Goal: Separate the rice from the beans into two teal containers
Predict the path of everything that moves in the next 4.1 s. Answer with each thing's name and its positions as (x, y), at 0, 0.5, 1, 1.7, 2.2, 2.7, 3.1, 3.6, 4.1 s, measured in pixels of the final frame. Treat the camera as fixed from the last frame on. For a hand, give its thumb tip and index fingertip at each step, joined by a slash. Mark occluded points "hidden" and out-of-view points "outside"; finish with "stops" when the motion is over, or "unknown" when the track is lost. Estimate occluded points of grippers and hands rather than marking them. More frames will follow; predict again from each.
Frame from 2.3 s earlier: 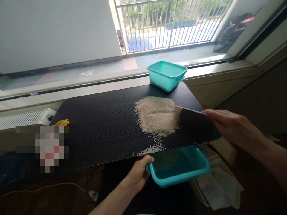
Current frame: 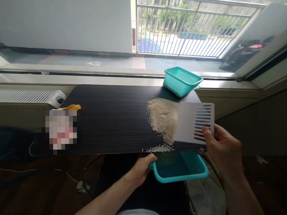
white slotted plastic scraper: (195, 122) (197, 143) (186, 159) (181, 160) (171, 158) (184, 151) (192, 146) (205, 146) (208, 149)
teal plastic container: (179, 166) (179, 167) (178, 172) (171, 171) (167, 171) (172, 169) (188, 168) (184, 166) (184, 167)
left hand: (156, 157)/(157, 154) (155, 157)/(156, 153) (154, 158)/(156, 154) (148, 159)/(150, 155) (144, 160)/(147, 153) (149, 159)/(150, 154) (163, 157)/(163, 152) (160, 157)/(159, 154) (160, 157)/(160, 154)
right hand: (203, 127)/(202, 121) (221, 156)/(209, 143) (216, 171)/(202, 157) (217, 174)/(200, 160) (200, 167)/(183, 158) unknown

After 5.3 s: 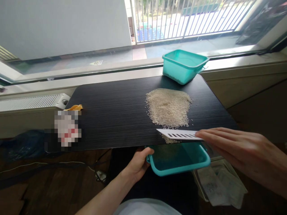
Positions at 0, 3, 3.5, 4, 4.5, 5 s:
white slotted plastic scraper: (179, 134) (210, 92) (207, 113) (203, 137) (206, 159) (222, 146)
teal plastic container: (178, 158) (193, 157) stops
left hand: (154, 151)/(155, 145) (167, 149)/(166, 146) (167, 149)/(165, 146) (169, 149)/(168, 146) (167, 150)/(166, 147) (167, 150)/(166, 149)
right hand: (215, 146)/(197, 137) (225, 91)/(223, 91) (237, 131)/(224, 125) (242, 169)/(220, 151) (259, 196)/(231, 167) (271, 177)/(243, 152)

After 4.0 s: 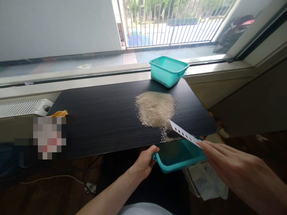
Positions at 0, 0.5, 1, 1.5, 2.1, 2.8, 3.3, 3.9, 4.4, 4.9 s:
white slotted plastic scraper: (185, 134) (189, 153) (200, 141) (200, 141) (181, 140) (180, 139) (186, 95) (189, 123) (191, 145) (199, 142)
teal plastic container: (179, 155) (180, 157) (180, 156) (179, 156) (175, 158) (170, 157) (176, 155) (185, 155) stops
left hand: (158, 149)/(157, 146) (157, 150)/(156, 147) (157, 150)/(155, 149) (156, 150)/(154, 149) (152, 151)/(152, 147) (147, 151)/(147, 149) (153, 149)/(153, 147) (161, 149)/(160, 147) (162, 150)/(162, 147) (160, 150)/(159, 149)
right hand: (215, 158)/(198, 145) (228, 179)/(206, 158) (235, 162)/(215, 143) (234, 156)/(219, 142) (214, 151)/(198, 141) (216, 145)/(199, 134) (195, 93)/(192, 91) (206, 135)/(203, 137) (224, 170)/(205, 156) (228, 158)/(213, 148)

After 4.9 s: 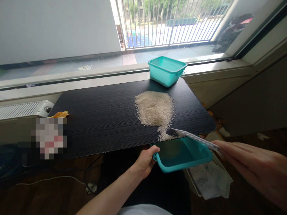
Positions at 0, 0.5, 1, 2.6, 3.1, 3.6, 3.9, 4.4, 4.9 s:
white slotted plastic scraper: (196, 139) (192, 141) hidden hidden (188, 129) (201, 137) (203, 141) (201, 141) (188, 139)
teal plastic container: (183, 154) (178, 155) (173, 156) (181, 152) (187, 152) (184, 153) (184, 153) (182, 154) (177, 156)
left hand: (159, 149)/(158, 148) (155, 149)/(154, 146) (150, 150)/(151, 145) (157, 147)/(156, 145) (164, 146)/(163, 144) (160, 147)/(159, 146) (160, 147)/(159, 146) (159, 149)/(158, 148) (155, 150)/(155, 146)
right hand: (225, 154)/(210, 145) (221, 153)/(205, 142) unknown

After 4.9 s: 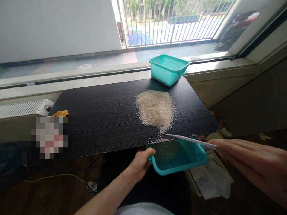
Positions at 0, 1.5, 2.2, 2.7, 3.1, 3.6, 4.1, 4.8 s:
white slotted plastic scraper: (190, 140) (160, 151) hidden hidden hidden (208, 136) (202, 139) (184, 139)
teal plastic container: (179, 156) (158, 160) (183, 153) (190, 153) (189, 154) (185, 154) (184, 155) (178, 156)
left hand: (156, 150)/(156, 147) (137, 154)/(138, 149) (159, 148)/(158, 146) (166, 146)/(166, 143) (165, 147)/(164, 145) (160, 148)/(159, 147) (159, 149)/(158, 148) (154, 149)/(154, 146)
right hand: (224, 155)/(206, 145) (194, 149)/(177, 142) unknown

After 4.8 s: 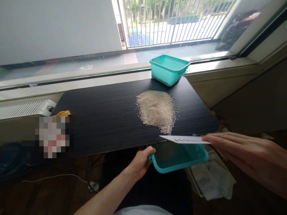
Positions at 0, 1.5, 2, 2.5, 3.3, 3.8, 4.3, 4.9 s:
white slotted plastic scraper: (185, 139) hidden hidden (203, 138) (180, 88) hidden hidden (190, 141)
teal plastic container: (179, 156) (187, 152) (191, 155) (188, 155) (182, 153) (182, 153) (187, 154) (185, 155)
left hand: (156, 149)/(155, 146) (164, 147)/(163, 143) (167, 148)/(166, 146) (163, 149)/(161, 149) (158, 148)/(158, 145) (159, 147)/(158, 146) (164, 148)/(164, 148) (161, 150)/(161, 146)

